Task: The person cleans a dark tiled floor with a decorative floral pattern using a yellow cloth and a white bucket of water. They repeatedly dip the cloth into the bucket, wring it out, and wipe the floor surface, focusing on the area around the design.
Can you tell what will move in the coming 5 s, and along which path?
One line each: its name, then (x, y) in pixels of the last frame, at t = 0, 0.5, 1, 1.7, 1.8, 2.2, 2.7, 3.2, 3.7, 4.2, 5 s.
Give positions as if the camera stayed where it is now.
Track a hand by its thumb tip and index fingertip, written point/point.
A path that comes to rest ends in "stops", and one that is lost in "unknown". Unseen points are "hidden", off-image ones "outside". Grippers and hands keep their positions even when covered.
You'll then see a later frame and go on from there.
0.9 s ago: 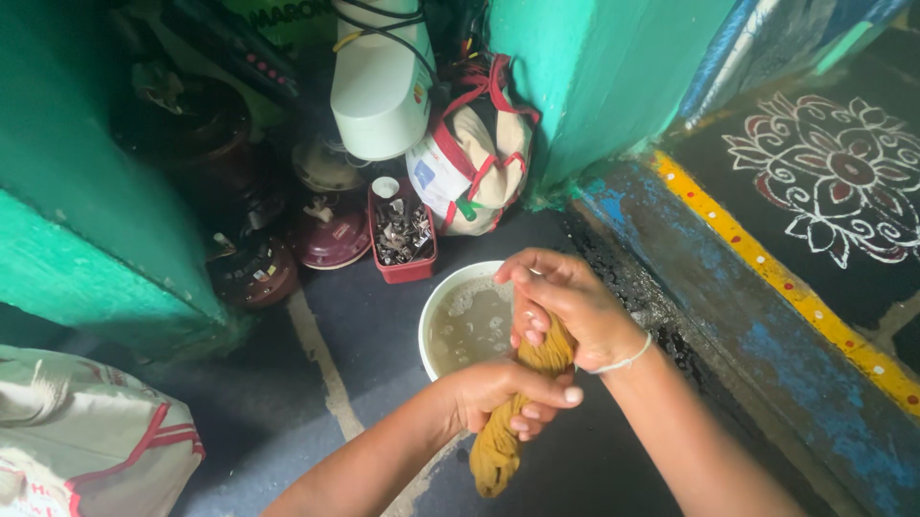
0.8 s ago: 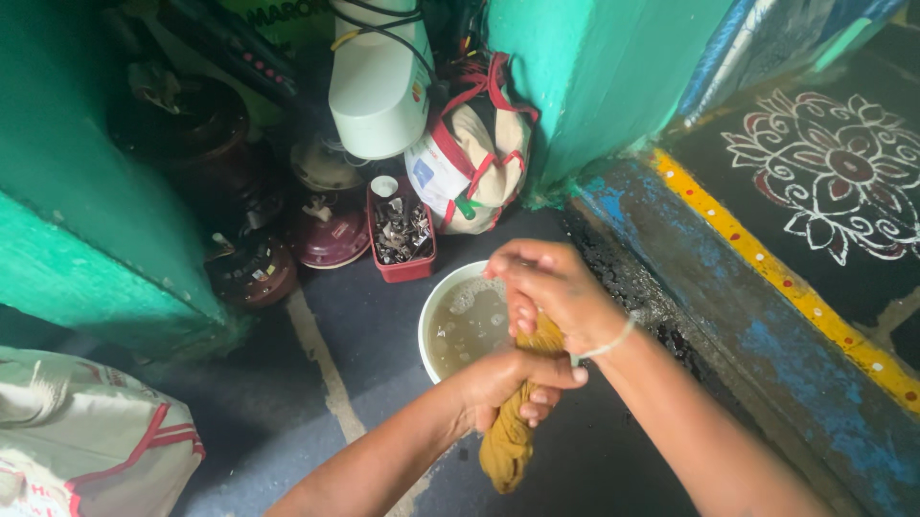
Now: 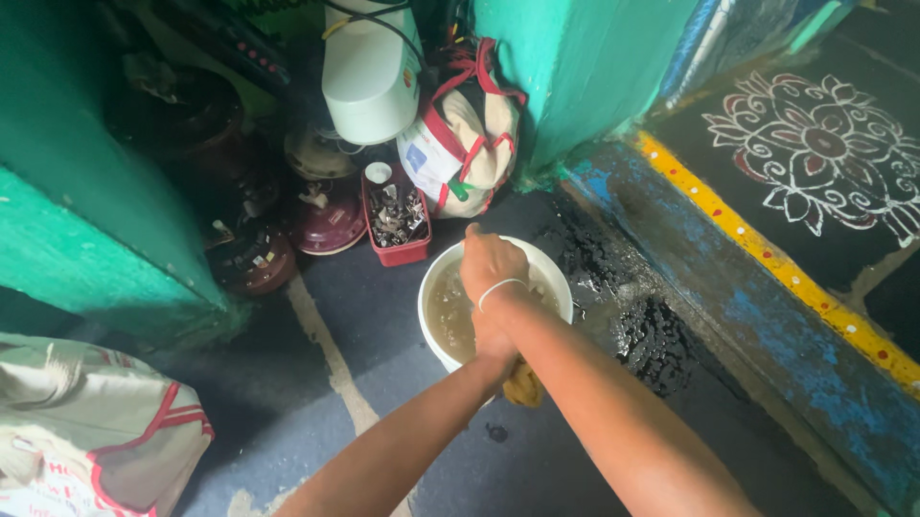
yellow cloth: (523, 383) (458, 238) (477, 227) (684, 275) (742, 299) (706, 334) (643, 312) (665, 340) (663, 318) (668, 355) (775, 342)
left hand: (536, 302)/(519, 292) (487, 209)/(478, 204) (518, 202)/(497, 221) (575, 293)/(559, 300) (593, 321)/(570, 313) (707, 397)/(660, 308) (649, 313)/(614, 322) (676, 304)/(648, 325) (656, 293)/(646, 281) (701, 339)/(681, 275) (696, 397)/(648, 395)
right hand: (469, 246)/(475, 245) (478, 332)/(504, 270) (463, 300)/(468, 291) (696, 291)/(720, 293) (732, 317)/(758, 302) (731, 343)/(716, 335) (690, 267)/(686, 243) (682, 288)/(681, 290) (713, 330)/(714, 331) (687, 347)/(650, 298) (856, 215)/(841, 213)

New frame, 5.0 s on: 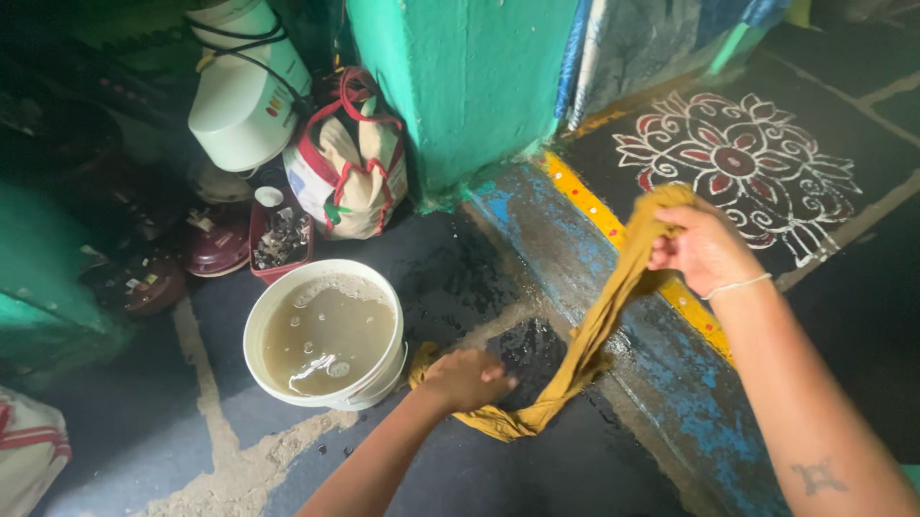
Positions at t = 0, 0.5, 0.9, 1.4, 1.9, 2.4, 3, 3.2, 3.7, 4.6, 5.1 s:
yellow cloth: (592, 333) (522, 317) (527, 312) (573, 290) (589, 272) (637, 304) (898, 351) (829, 397) (851, 426) (559, 203) (500, 219)
left hand: (515, 386)/(488, 386) (530, 285)/(547, 304) (497, 262)/(530, 269) (448, 278)/(448, 279) (398, 206)/(397, 214) (668, 268)/(667, 229) (548, 338)/(544, 312) (536, 347)/(532, 307) (517, 351)/(498, 271) (516, 353)/(493, 280) (514, 352)/(494, 279)
right hand: (664, 213)/(655, 211) (584, 269)/(593, 287) (582, 254)/(571, 249) (734, 215)/(739, 218) (787, 252)/(790, 247) (683, 276)/(675, 231) (844, 393)/(840, 383) (817, 404)/(847, 400) (820, 388)/(878, 411) (526, 209)/(540, 193) (473, 234)/(477, 219)

